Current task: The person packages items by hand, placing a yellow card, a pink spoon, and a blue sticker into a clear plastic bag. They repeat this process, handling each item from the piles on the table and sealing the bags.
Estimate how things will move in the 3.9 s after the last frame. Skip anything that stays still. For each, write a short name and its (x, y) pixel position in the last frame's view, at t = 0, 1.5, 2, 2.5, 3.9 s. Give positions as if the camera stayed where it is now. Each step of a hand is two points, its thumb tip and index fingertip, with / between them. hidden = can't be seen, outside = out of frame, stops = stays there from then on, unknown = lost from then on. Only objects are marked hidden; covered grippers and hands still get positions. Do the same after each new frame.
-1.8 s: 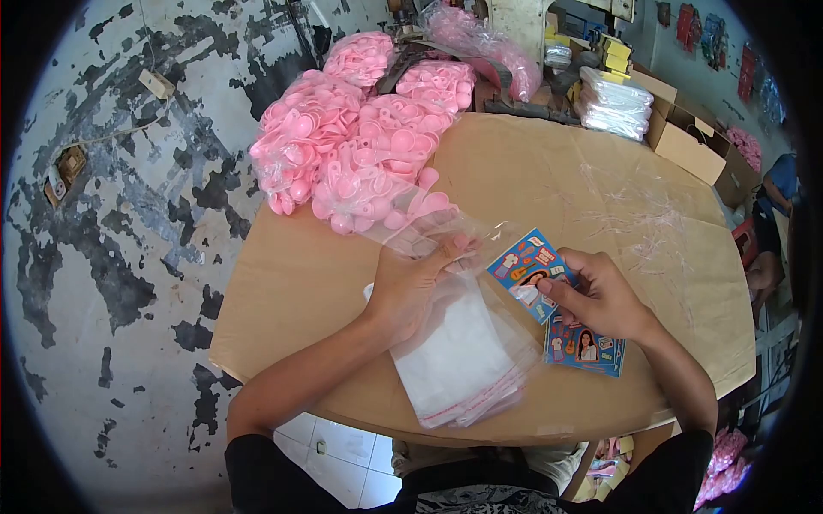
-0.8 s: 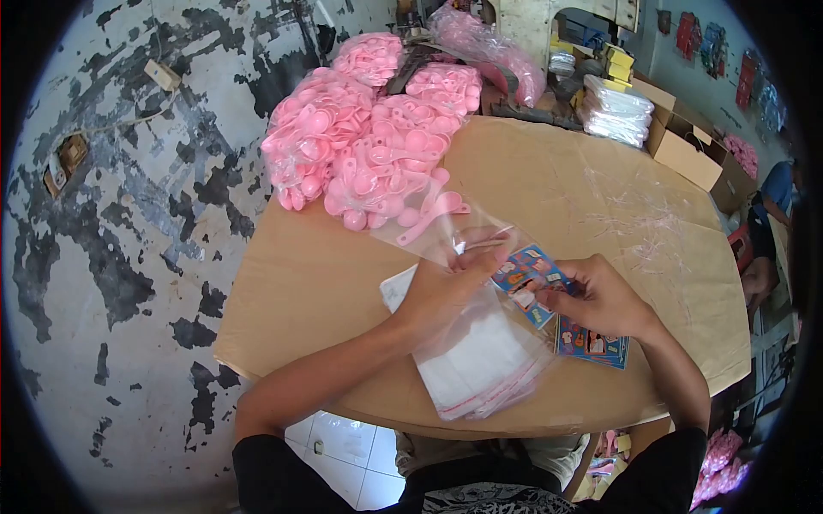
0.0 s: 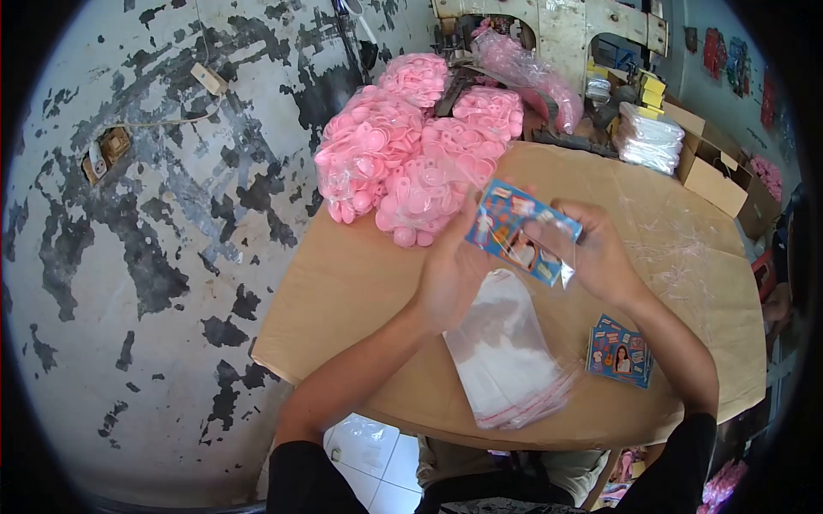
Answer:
clear plastic bag: (495, 216) (412, 180) (459, 200) (566, 192) (534, 258)
blue sticker card with yellow back: (522, 233) (377, 178) (430, 200) (559, 207) (532, 285)
pink plastic spoon: hidden (531, 175) (493, 208) (565, 208) (547, 251)
left hand: (470, 197)/(505, 176) (382, 155)/(394, 140) (425, 183)/(462, 170) (480, 199)/(466, 179) (520, 239)/(528, 219)
right hand: (532, 230)/(524, 231) (525, 171)/(523, 173) (507, 195)/(491, 198) (576, 172)/(573, 170) (535, 198)/(526, 186)

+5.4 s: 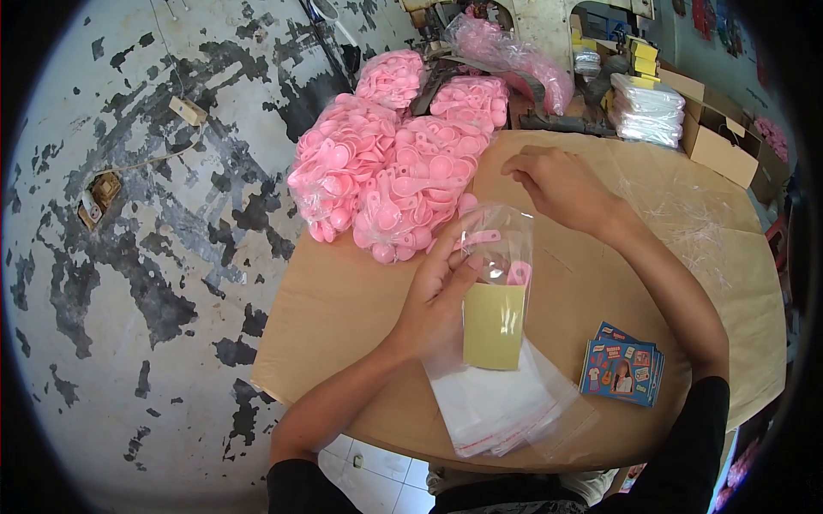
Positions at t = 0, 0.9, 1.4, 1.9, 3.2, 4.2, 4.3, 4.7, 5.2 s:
clear plastic bag: (496, 289) (493, 304) (485, 310) (482, 290) (476, 265) (463, 260) (464, 264) (478, 274) (498, 292)
blue sticker card with yellow back: (492, 326) (492, 329) (474, 332) (472, 325) (468, 304) (457, 298) (462, 297) (473, 308) (498, 323)
pink plastic spoon: (517, 281) (515, 282) (509, 293) (503, 283) (487, 263) (478, 252) (479, 245) (488, 255) (514, 271)
left hand: (478, 259)/(480, 212) (479, 262)/(478, 218) (482, 267)/(490, 231) (470, 256)/(475, 206) (453, 244)/(451, 205) (444, 228)/(445, 189) (442, 229)/(441, 193) (451, 239)/(457, 205) (476, 255)/(484, 234)
right hand: (522, 177)/(513, 170) (492, 226)/(489, 211) (505, 227)/(514, 215) (524, 191)/(510, 180) (583, 169)/(569, 164) (535, 256)/(526, 236) (538, 279)/(529, 244) (612, 198)/(615, 183) (671, 182)/(677, 190)

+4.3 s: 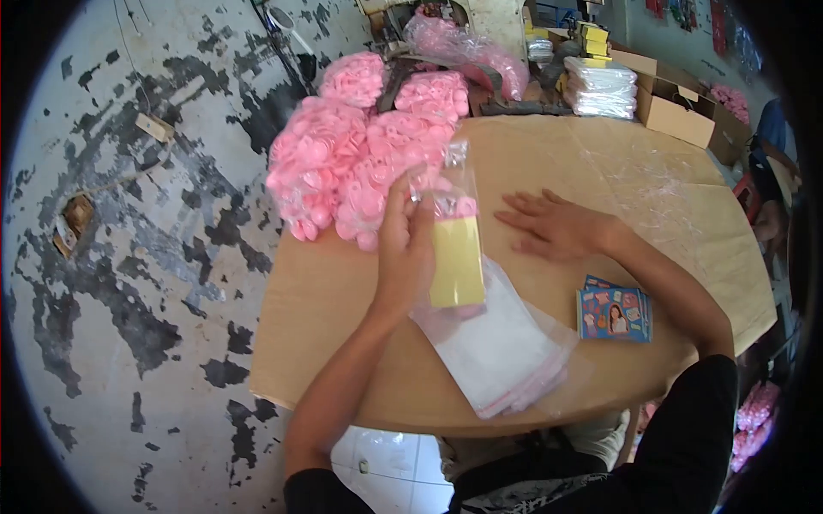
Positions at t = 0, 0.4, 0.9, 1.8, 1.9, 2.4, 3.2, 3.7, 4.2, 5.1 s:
clear plastic bag: (454, 231) (468, 238) (488, 254) (518, 273) (530, 288) (531, 297) (535, 305) stops
blue sticker card with yellow back: (457, 262) (468, 271) (492, 284) (517, 310) (528, 324) (532, 313) (535, 318) stops
pink plastic spoon: (465, 212) (476, 220) (500, 233) (534, 257) (550, 271) (554, 263) (552, 267) (549, 272) (559, 277) (559, 271)
left hand: (430, 200)/(425, 169) (441, 208)/(441, 178) (464, 221)/(467, 204) (496, 240)/(511, 232) (517, 252)/(534, 242) (524, 258)/(535, 242) (528, 269)/(536, 250) (529, 274)/(541, 249) (515, 272)/(536, 263) (532, 294)/(517, 282)
right hand: (520, 242)/(506, 214) (576, 168)/(577, 155) (629, 142)/(635, 149) (571, 240)/(561, 227) (553, 266)/(538, 253) (558, 256)/(544, 250) (562, 260)/(543, 253) (560, 268)/(540, 258) (580, 272)/(557, 269) (617, 230)/(604, 212)

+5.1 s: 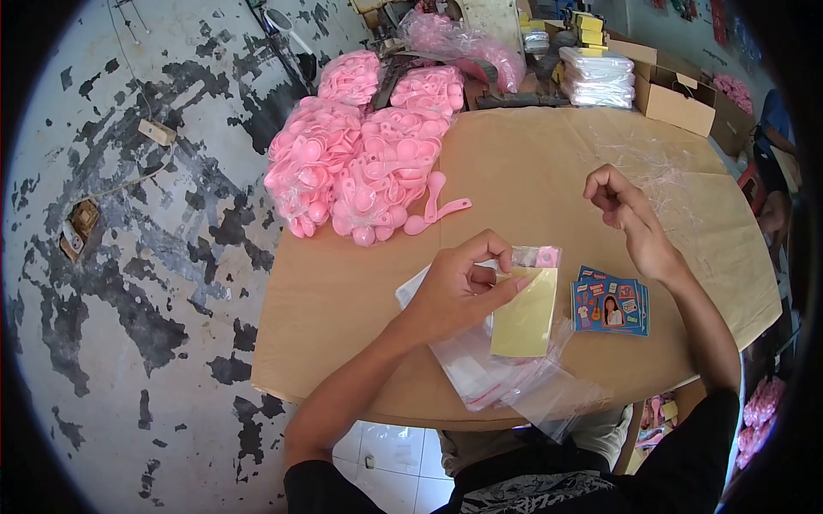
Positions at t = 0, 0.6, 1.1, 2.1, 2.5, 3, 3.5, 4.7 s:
clear plastic bag: (525, 302) (510, 295) (509, 297) (519, 283) (528, 294) (521, 288) (519, 284) (740, 317)
blue sticker card with yellow back: (523, 312) (506, 305) (506, 307) (518, 295) (524, 306) (522, 300) (518, 295) (736, 333)
pink plastic spoon: (547, 261) (535, 257) (536, 259) (537, 239) (548, 254) (539, 242) (537, 241) (754, 274)
left hand: (519, 285)/(504, 273) (525, 285)/(492, 259) (527, 287)/(496, 259) (518, 262)/(499, 250) (528, 277)/(508, 258) (521, 271)/(492, 256) (519, 265)/(495, 251) (499, 261)/(497, 248)
right hand: (609, 219)/(594, 200) (595, 228)/(582, 234) (586, 246)/(580, 247) (603, 213)/(599, 209) (566, 279)/(550, 242) (549, 283)/(535, 262) (554, 269)/(547, 257) (757, 297)/(755, 278)

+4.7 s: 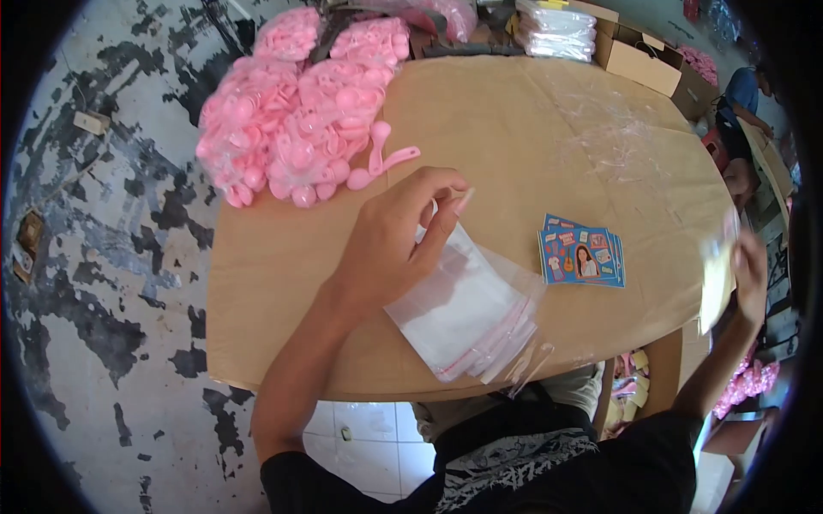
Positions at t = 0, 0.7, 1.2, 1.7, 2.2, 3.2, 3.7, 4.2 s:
clear plastic bag: (716, 272) (494, 295) (492, 253) (414, 200) (360, 194) (399, 239) (469, 262) (340, 191)
clear plastic bag: hidden (494, 295) (492, 253) (414, 200) (360, 194) (399, 239) (469, 262) (340, 191)
blue sticker card with yellow back: (579, 256) (579, 256) (579, 256) (579, 256) (573, 235) (508, 241) (518, 233) (301, 192)
left hand: (460, 209)/(456, 194) (471, 298)/(457, 280) (464, 292)/(445, 281) (449, 199)/(473, 210) (424, 187)/(420, 167) (479, 212)/(492, 206) (510, 232)/(489, 162) (378, 195)/(367, 131)
right hand: (734, 253)/(730, 236) (508, 273)/(509, 246) (509, 208)/(505, 210) (528, 202)/(519, 191) (577, 224)/(580, 212) (522, 247)/(506, 239) (510, 260)/(491, 242) (415, 221)/(413, 209)

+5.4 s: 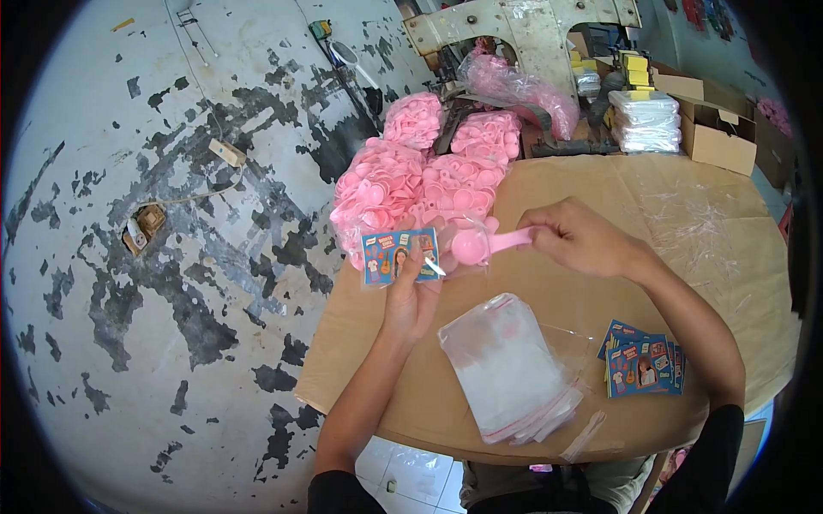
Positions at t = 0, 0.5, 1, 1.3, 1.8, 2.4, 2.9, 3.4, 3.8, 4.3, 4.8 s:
clear plastic bag: (424, 254) (412, 253) (420, 263) (420, 263) (424, 263) (426, 267) (442, 273) (465, 257) (448, 272) stops
clear plastic bag: (424, 254) (412, 253) (420, 263) (420, 263) (424, 263) (426, 267) (442, 273) (465, 257) (448, 272) stops
blue sticker card with yellow back: (400, 256) (388, 258) (402, 265) (401, 264) (401, 265) (405, 271) (423, 274) (441, 262) (426, 275) (428, 276) (419, 270)
pink plastic spoon: (499, 242) (516, 220) (496, 250) (494, 244) (495, 248) (521, 276) (527, 278) stops
left hand: (411, 248)/(409, 216) (403, 242)/(410, 215) (433, 252)/(435, 225) (431, 250)/(435, 224) (428, 253)/(431, 219) (434, 260)/(443, 235) (457, 274)/(452, 243) (449, 262)/(442, 238) (464, 269)/(454, 246) (460, 274)/(458, 253) (444, 266)/(449, 250)
right hand: (536, 239)/(527, 241) (556, 213)/(544, 216) (529, 247)/(518, 244) (525, 246)/(517, 246) (526, 249)/(514, 236) (533, 269)/(529, 261) (507, 257)/(512, 266) (527, 237)/(534, 264) (508, 273)/(500, 274) (501, 308)/(503, 300) (553, 278)/(553, 261)

